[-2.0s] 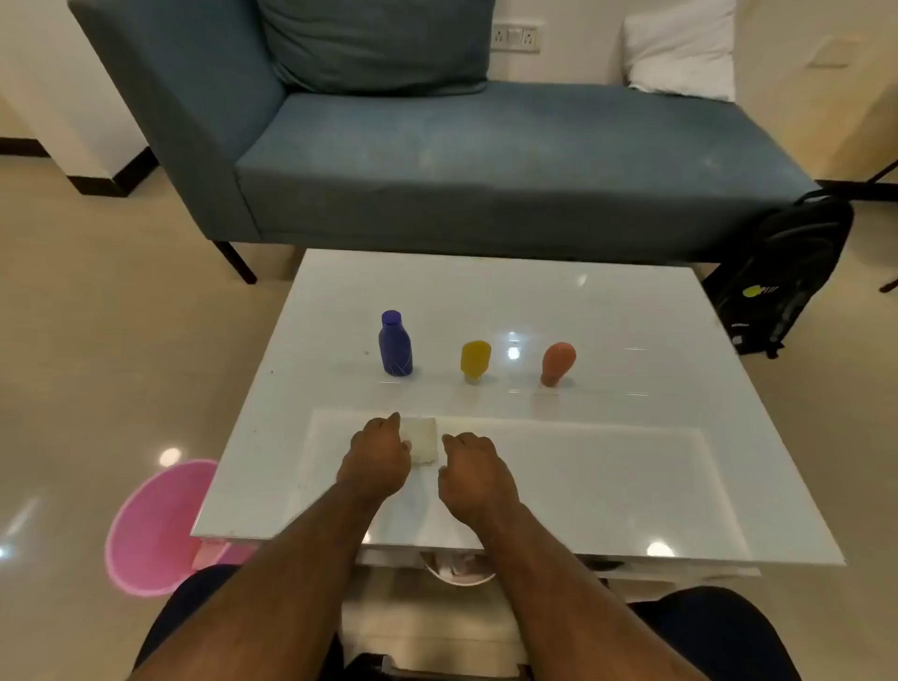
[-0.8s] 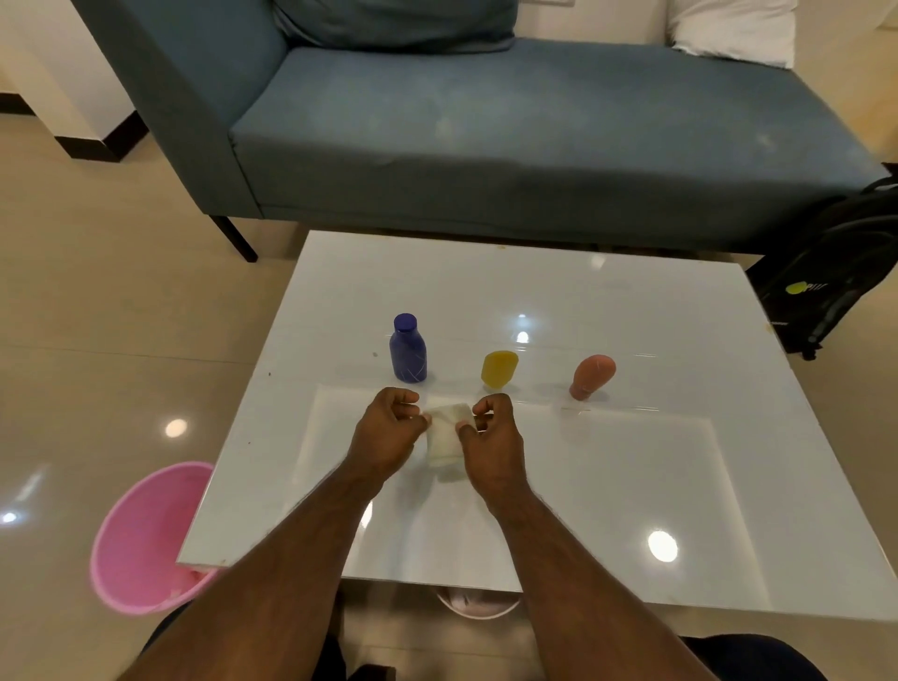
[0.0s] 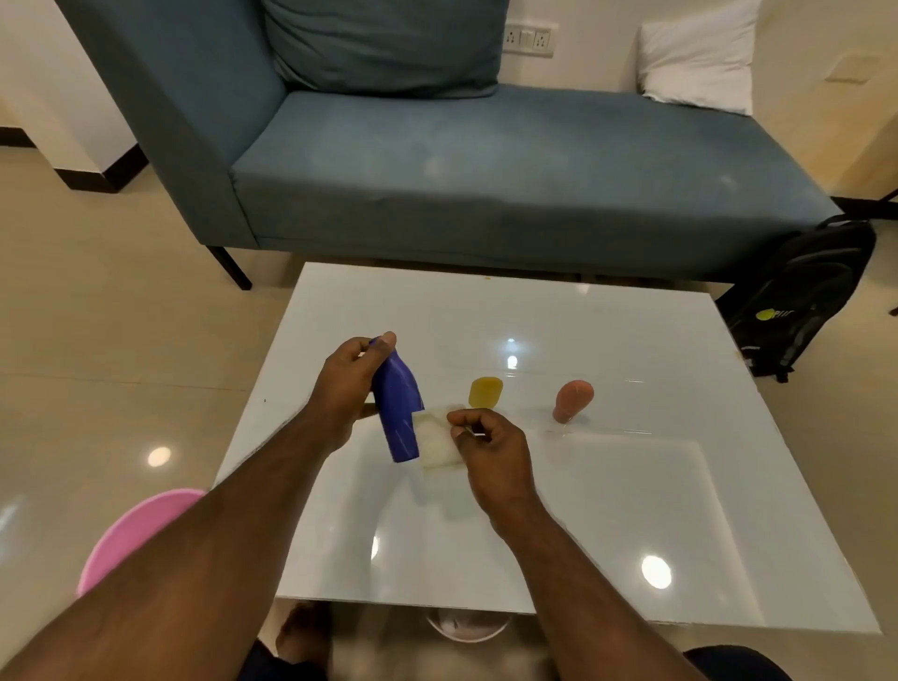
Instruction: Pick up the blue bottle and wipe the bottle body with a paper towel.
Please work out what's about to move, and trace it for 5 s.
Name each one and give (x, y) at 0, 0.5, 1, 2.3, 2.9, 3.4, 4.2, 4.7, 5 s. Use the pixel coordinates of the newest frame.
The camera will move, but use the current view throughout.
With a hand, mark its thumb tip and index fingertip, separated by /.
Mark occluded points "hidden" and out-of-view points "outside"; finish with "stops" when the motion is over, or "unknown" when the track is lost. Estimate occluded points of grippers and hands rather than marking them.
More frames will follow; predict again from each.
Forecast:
blue bottle: (396, 402) (401, 420) (416, 467) (449, 518) (447, 512) (441, 502) (446, 496) (437, 501) (431, 499)
white paper towel: (436, 437) (433, 503) (525, 522) (474, 508) (441, 544) (452, 552) (454, 523) (424, 543) (417, 557)
left hand: (391, 343)/(384, 345) (378, 373)/(411, 392) (395, 465)/(443, 460) (430, 518)/(473, 518) (398, 491)/(473, 495) (402, 489)/(468, 487) (420, 485)/(471, 486) (386, 480)/(469, 479) (383, 482)/(465, 481)
right hand: (458, 426)/(452, 415) (455, 488)/(449, 469) (545, 501)/(542, 476) (481, 498)/(486, 468) (460, 515)/(465, 495) (456, 541)/(463, 512) (448, 523)/(453, 483) (433, 532)/(425, 515) (420, 551)/(418, 524)

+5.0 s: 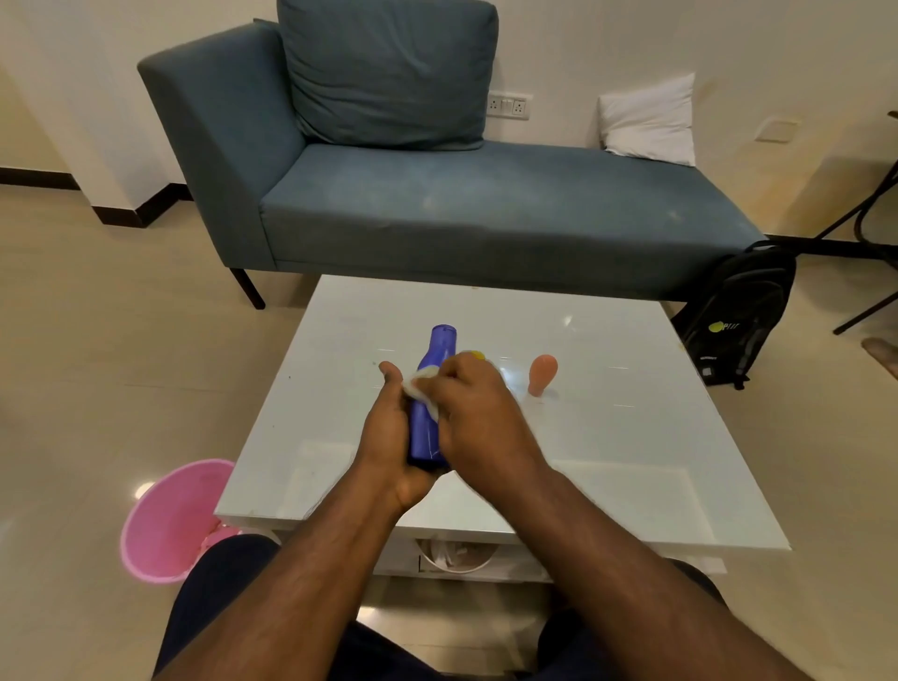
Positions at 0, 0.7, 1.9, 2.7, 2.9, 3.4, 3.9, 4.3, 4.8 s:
blue bottle: (428, 404) (427, 382) (419, 384) (424, 382) (413, 382) (425, 381) (436, 408) stops
white paper towel: (421, 386) (414, 404) (412, 421) (443, 381) (430, 423) (419, 403) (438, 366) (450, 358) (438, 370)
left hand: (397, 368)/(451, 380) (394, 363)/(449, 377) (405, 357)/(440, 371) (409, 358)/(443, 367) (399, 357)/(437, 365) (408, 363)/(446, 377) (399, 369)/(452, 392) stops
right hand: (422, 395)/(421, 381) (431, 406)/(419, 389) (416, 429)/(414, 405) (443, 388)/(438, 372) (434, 423)/(427, 408) (424, 420)/(416, 398) (445, 379)/(445, 353) (451, 375)/(455, 345) (434, 384)/(438, 371)

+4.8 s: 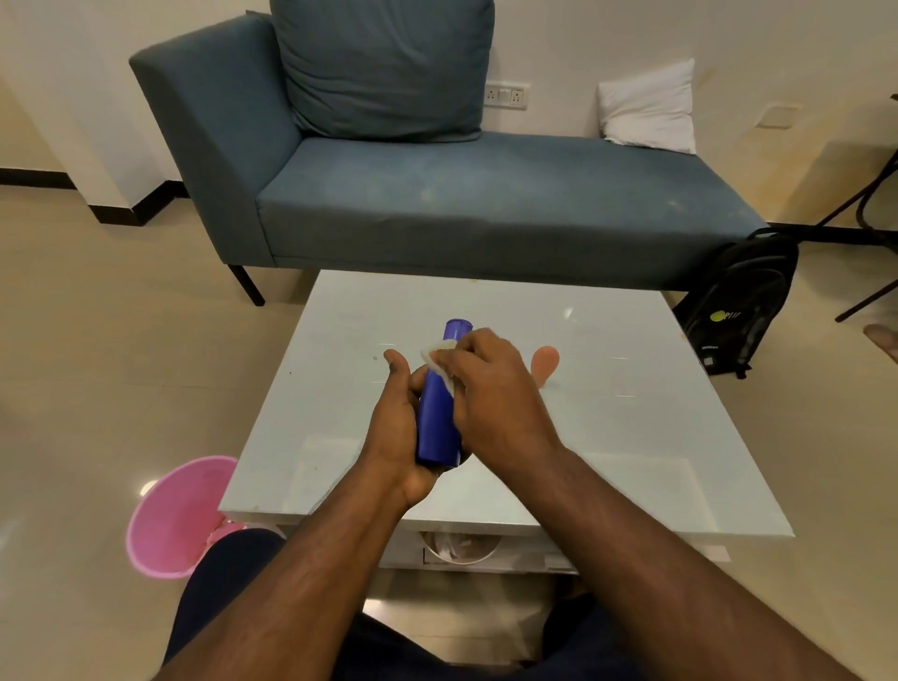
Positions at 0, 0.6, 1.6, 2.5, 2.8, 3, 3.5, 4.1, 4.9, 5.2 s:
blue bottle: (441, 399) (449, 398) (435, 397) (428, 372) (422, 365) (418, 359) (422, 364) (422, 363) (421, 368) (423, 373)
white paper towel: (439, 362) (459, 337) (434, 368) (434, 382) (433, 392) (415, 409) (433, 389) (437, 401) (436, 377) (439, 354)
left hand: (401, 359)/(456, 379) (436, 366)/(471, 385) (397, 353)/(457, 369) (400, 346)/(447, 358) (405, 340)/(438, 352) (402, 335)/(432, 347) (401, 339)/(436, 348) (407, 337)/(442, 346) (414, 340)/(444, 350) (411, 343)/(439, 350)
right hand: (435, 376)/(439, 363) (461, 348)/(465, 328) (454, 386)/(434, 370) (431, 404)/(426, 383) (431, 411)/(431, 384) (414, 445)/(408, 411) (436, 411)/(431, 384) (447, 404)/(439, 383) (440, 380)/(437, 360) (441, 364)/(441, 345)

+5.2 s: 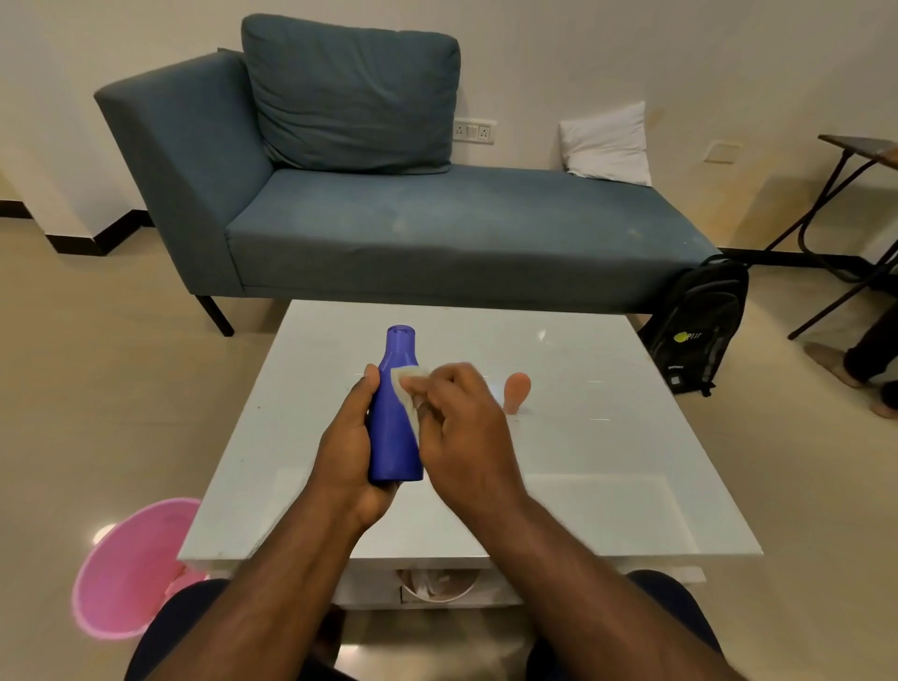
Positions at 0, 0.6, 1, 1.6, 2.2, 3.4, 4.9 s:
blue bottle: (393, 407) (389, 413) (404, 418) (404, 420) (382, 415) (372, 403) (380, 381)
white paper towel: (407, 389) (403, 396) (414, 358) (410, 372) (374, 404) (380, 427) (395, 401)
left hand: (380, 378)/(408, 384) (374, 384)/(402, 388) (392, 389)/(412, 388) (382, 393)/(410, 398) (349, 377)/(395, 382) (357, 377)/(387, 385) (372, 361)/(396, 367)
right hand: (409, 400)/(409, 379) (404, 400)/(404, 383) (412, 370)/(415, 351) (413, 384)/(411, 365) (380, 424)/(376, 404) (386, 444)/(385, 428) (397, 413)/(397, 400)

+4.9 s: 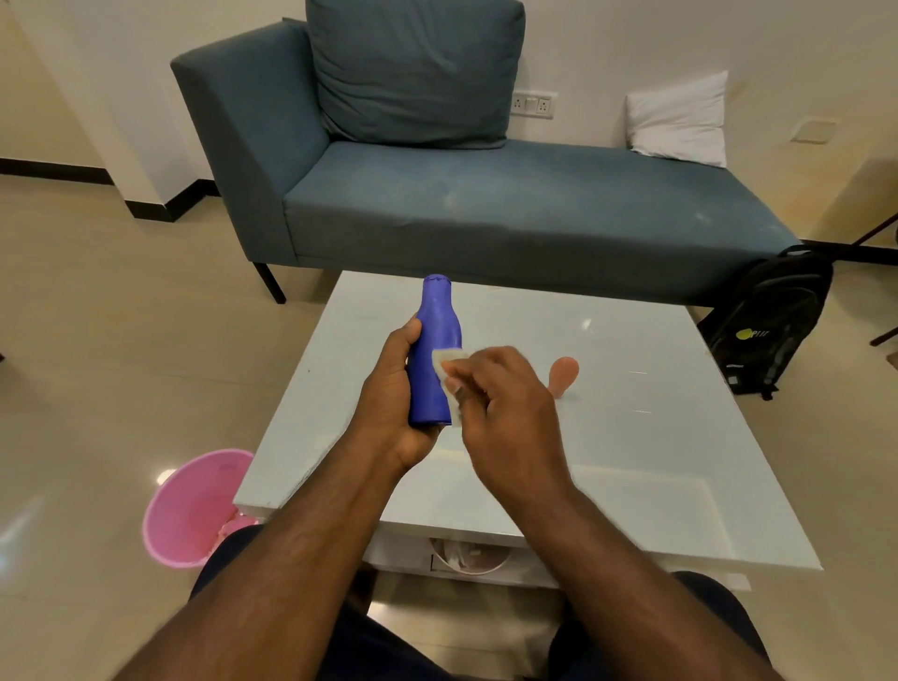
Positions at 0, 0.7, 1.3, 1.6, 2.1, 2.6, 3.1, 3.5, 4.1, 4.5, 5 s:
blue bottle: (432, 351) (446, 375) (470, 399) (467, 400) (465, 397) (444, 385) (433, 375) (433, 382) (420, 405) (425, 407) (417, 393)
white paper towel: (448, 371) (469, 373) (488, 338) (488, 357) (481, 336) (456, 374) (430, 403) (422, 408) (433, 400) (446, 399) (438, 415)
left hand: (426, 331)/(448, 339) (445, 353)/(463, 358) (459, 375)/(475, 368) (461, 375)/(482, 376) (455, 370)/(476, 373) (432, 358)/(465, 371) (416, 350)/(457, 366) (421, 351)/(459, 372) (428, 354)/(450, 374) (429, 362)/(445, 377) (421, 360)/(429, 367)
right hand: (450, 383)/(449, 370) (474, 364)/(472, 355) (495, 332)/(496, 325) (495, 342)/(497, 333) (492, 335)/(491, 328) (460, 380)/(457, 366) (425, 423)/(428, 394) (422, 425)/(421, 396) (445, 398)/(442, 378) (457, 396)/(452, 382) (451, 430)/(446, 410)

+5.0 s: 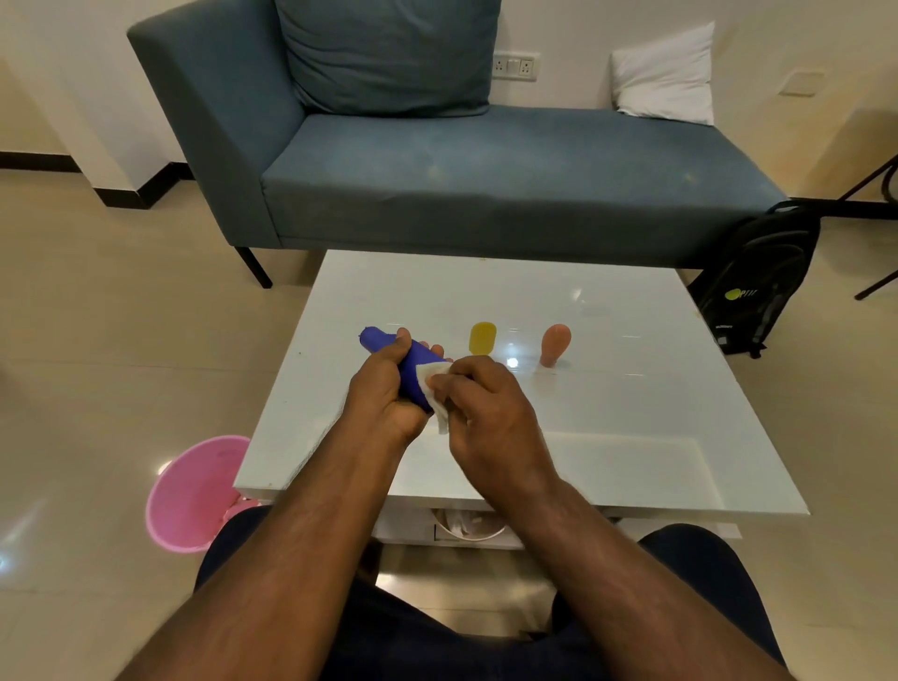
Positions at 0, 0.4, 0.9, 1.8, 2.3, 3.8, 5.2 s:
blue bottle: (410, 365) (421, 351) (441, 359) (447, 352) (437, 356) (459, 387) (453, 385)
white paper towel: (432, 385) (434, 391) (430, 390) (443, 376) (433, 399) (465, 349) (460, 337)
left hand: (412, 331)/(421, 338) (399, 328)/(441, 338) (430, 333)/(463, 344) (439, 334)/(464, 352) (431, 326)/(451, 350) (482, 375)/(472, 355) (421, 342)/(462, 357)
right hand: (446, 399)/(439, 379) (442, 410)/(437, 379) (446, 419)/(431, 386) (455, 399)/(443, 374) (445, 430)/(434, 401) (469, 361)/(470, 339) (459, 343)/(460, 332)

